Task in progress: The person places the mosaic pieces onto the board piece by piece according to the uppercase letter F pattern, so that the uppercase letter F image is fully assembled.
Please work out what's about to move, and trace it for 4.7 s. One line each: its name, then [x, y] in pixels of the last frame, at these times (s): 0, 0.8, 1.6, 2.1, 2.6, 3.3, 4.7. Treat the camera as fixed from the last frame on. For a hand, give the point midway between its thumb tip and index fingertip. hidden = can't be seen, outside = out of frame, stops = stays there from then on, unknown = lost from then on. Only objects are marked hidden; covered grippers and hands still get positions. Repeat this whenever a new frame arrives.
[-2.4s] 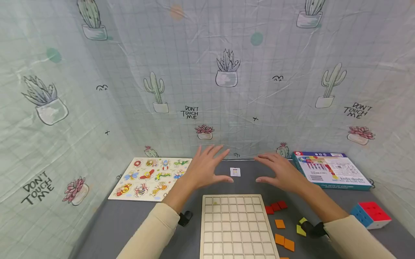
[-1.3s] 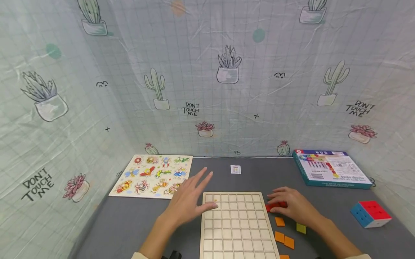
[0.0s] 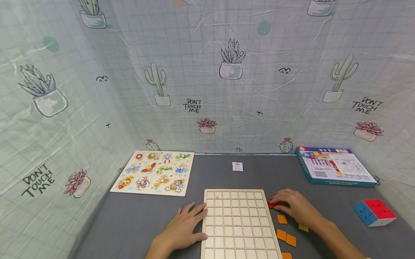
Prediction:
red square mosaic tile: [271, 204] [261, 189] [227, 200] stops
right hand: [272, 207] [261, 192] [227, 201] [225, 204] [226, 205] [226, 206] [279, 206]

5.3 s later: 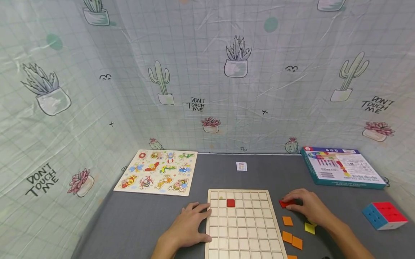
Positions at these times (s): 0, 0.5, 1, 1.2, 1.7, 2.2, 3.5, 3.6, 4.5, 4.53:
red square mosaic tile: [284, 204] [276, 195] [258, 187] [249, 189] [239, 202] stops
right hand: [283, 207] [275, 197] [259, 189] [249, 191] [238, 204] [238, 206] [238, 206] [238, 206] [258, 196] [260, 195]

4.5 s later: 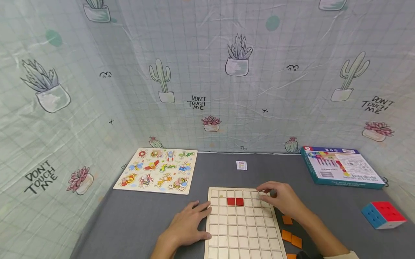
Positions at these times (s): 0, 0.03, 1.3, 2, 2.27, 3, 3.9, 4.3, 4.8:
red square mosaic tile: hidden hidden [289, 201] [287, 193] [276, 191] [249, 201] stops
right hand: [258, 195] [261, 194] [288, 203] [286, 197] [275, 193] [248, 202] stops

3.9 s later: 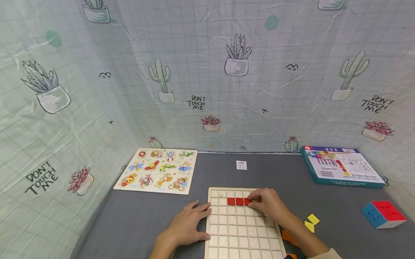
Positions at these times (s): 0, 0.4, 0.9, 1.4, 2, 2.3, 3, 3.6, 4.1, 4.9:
orange square mosaic tile: [287, 219] [287, 219] [287, 219] [287, 219] [287, 219] [287, 219] [286, 220] [282, 215] [263, 201] [233, 209]
right hand: [247, 204] [247, 205] [247, 204] [250, 200] [280, 209] [284, 220] [285, 223] [281, 220] [261, 203] [232, 211]

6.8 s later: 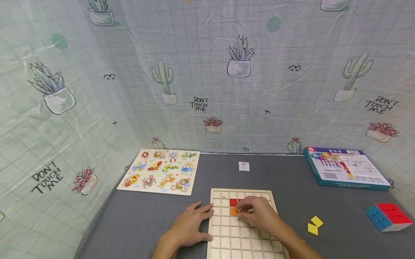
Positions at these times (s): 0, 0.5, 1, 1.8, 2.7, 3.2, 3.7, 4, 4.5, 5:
orange square mosaic tile: [290, 237] [290, 237] [290, 237] [290, 236] [269, 214] [243, 222] [234, 220] stops
right hand: [236, 214] [270, 209] [288, 231] [287, 238] [267, 218] [241, 225] [233, 224] stops

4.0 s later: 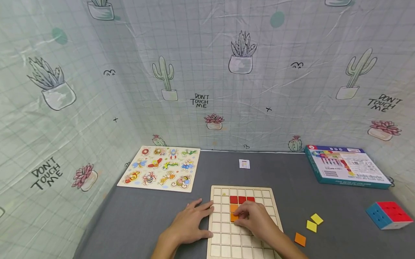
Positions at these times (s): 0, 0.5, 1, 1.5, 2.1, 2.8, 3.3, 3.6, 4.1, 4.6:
orange square mosaic tile: [300, 240] [300, 240] [300, 240] [300, 240] [300, 240] [299, 238] [298, 230] [286, 221] [258, 217] [240, 222]
right hand: [233, 221] [233, 223] [233, 223] [240, 219] [293, 226] [298, 241] [297, 236] [285, 227] [257, 220] [238, 226]

